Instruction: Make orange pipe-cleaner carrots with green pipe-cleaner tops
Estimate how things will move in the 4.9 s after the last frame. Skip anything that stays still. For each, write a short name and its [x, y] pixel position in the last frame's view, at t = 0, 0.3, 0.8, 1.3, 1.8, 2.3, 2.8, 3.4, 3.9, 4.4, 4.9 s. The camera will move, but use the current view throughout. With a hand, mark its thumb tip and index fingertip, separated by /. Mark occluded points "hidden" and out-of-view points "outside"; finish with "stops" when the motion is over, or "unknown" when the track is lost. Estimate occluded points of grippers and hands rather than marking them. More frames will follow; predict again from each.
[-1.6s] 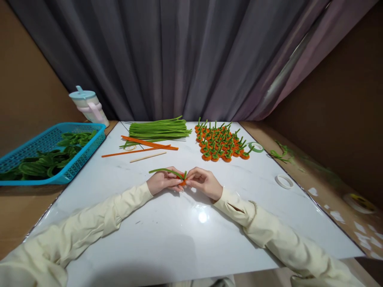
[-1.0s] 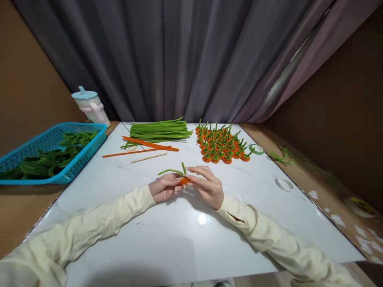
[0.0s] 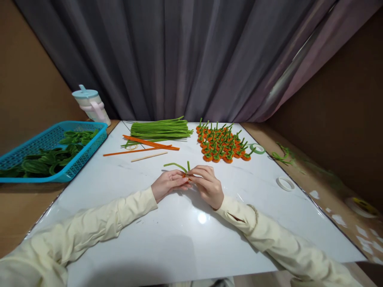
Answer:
orange pipe-cleaner carrot with green stem: [187, 175] [186, 174] [186, 176] [186, 176] [187, 175] [186, 174] [187, 150] [188, 155] [189, 156] [190, 159] [189, 160]
left hand: [189, 179]/[187, 177] [188, 180]/[186, 176] [186, 182]/[184, 174] [187, 180]/[184, 177] [188, 181]/[184, 178] [186, 176]/[185, 174] [183, 155]/[188, 150] [185, 160]/[193, 153] [187, 150]/[189, 153] [191, 156]/[192, 159] [191, 157]/[190, 159]
right hand: [196, 178]/[186, 179] [194, 178]/[187, 172] [187, 183]/[184, 174] [187, 182]/[184, 174] [185, 183]/[181, 173] [187, 181]/[186, 163] [198, 157]/[192, 147] [194, 160]/[188, 156] [195, 159]/[190, 155] [193, 161]/[190, 157] [193, 161]/[190, 158]

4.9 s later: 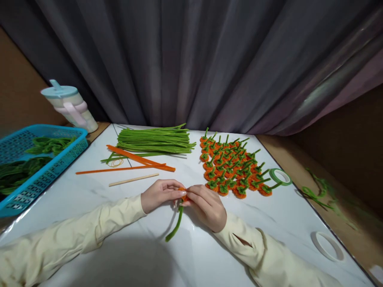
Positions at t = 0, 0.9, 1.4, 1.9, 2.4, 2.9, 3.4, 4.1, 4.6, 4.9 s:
left hand: [186, 193]/[185, 192] [184, 189]/[184, 188] [183, 197]/[184, 186] [180, 196]/[186, 186] [179, 196]/[184, 188] [180, 197]/[182, 190] [179, 194]/[182, 192] [180, 197]/[183, 193] stops

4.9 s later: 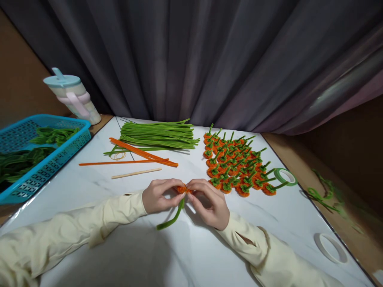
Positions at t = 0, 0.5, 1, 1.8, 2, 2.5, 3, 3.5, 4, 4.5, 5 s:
orange pipe-cleaner carrot with green stem: [184, 191] [183, 191] [183, 192] [184, 192] [183, 191] [184, 191] [182, 199] [184, 199] [186, 191] [184, 195] [184, 188]
left hand: [182, 194]/[185, 188] [182, 192]/[185, 188] [181, 194]/[185, 189] [182, 192]/[184, 189] [182, 189]/[182, 189] [184, 185]/[182, 187] [186, 189]/[180, 194] [187, 189]/[183, 194] [185, 188]/[185, 181] [185, 191]/[185, 187] [179, 189]/[186, 186]
right hand: [192, 196]/[188, 191] [193, 197]/[187, 194] [192, 196]/[188, 190] [192, 199]/[187, 197] [191, 198]/[187, 194] [193, 191]/[188, 186] [189, 193]/[187, 198] [190, 192]/[188, 202] [194, 187]/[191, 191] [189, 190]/[190, 192] [189, 191]/[188, 183]

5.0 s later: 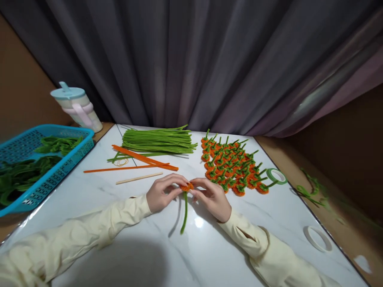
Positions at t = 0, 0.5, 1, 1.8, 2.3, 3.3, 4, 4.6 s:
orange pipe-cleaner carrot with green stem: [186, 189] [194, 215] [196, 213] [195, 212] [195, 211] [195, 208] stops
left hand: [182, 190]/[187, 187] [186, 217]/[194, 205] [189, 212]/[197, 207] [194, 216]/[192, 206] [194, 209]/[191, 201] [195, 207]/[194, 198] [195, 203]/[190, 203] [195, 208]/[191, 205]
right hand: [191, 191]/[190, 185] [194, 224]/[198, 209] [199, 221]/[202, 207] [196, 220]/[194, 209] [195, 219]/[194, 206] [198, 214]/[196, 205] [201, 215]/[194, 206] [201, 216]/[193, 211]

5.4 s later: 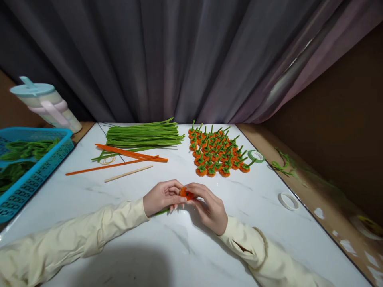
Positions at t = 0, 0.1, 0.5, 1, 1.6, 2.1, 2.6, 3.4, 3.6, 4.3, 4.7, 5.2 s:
left hand: [188, 200]/[185, 194] [187, 198]/[185, 194] [185, 187]/[185, 195] [184, 196]/[188, 191] [185, 194]/[183, 190] [183, 187]/[182, 185] [184, 193]/[182, 190] [186, 202]/[186, 192] [188, 210]/[187, 194] [185, 203]/[190, 194] [186, 203]/[192, 185] [181, 198]/[186, 188]
right hand: [193, 200]/[186, 193] [193, 200]/[186, 192] [192, 198]/[187, 191] [189, 190]/[189, 192] [189, 190]/[188, 189] [194, 195]/[191, 190] [199, 200]/[184, 198] [194, 197]/[189, 199] [192, 197]/[190, 197] [194, 197]/[190, 198] [198, 195]/[191, 196] [196, 194]/[193, 195]

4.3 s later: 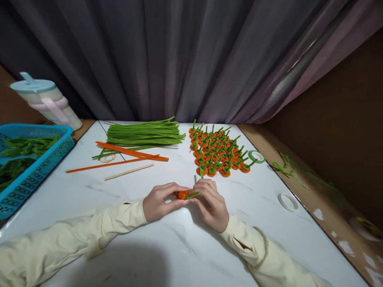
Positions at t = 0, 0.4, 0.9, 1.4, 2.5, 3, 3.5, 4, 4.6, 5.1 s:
left hand: [186, 202]/[190, 193] [186, 202]/[193, 184] [181, 198]/[187, 187] [181, 196]/[183, 189] [184, 186]/[182, 183] [185, 186]/[179, 187] [185, 187]/[183, 185] [186, 190]/[180, 191] stops
right hand: [195, 196]/[190, 197] [198, 195]/[192, 195] [197, 194]/[193, 195] [194, 192]/[193, 195] [188, 194]/[195, 176] [185, 196]/[185, 189] stops

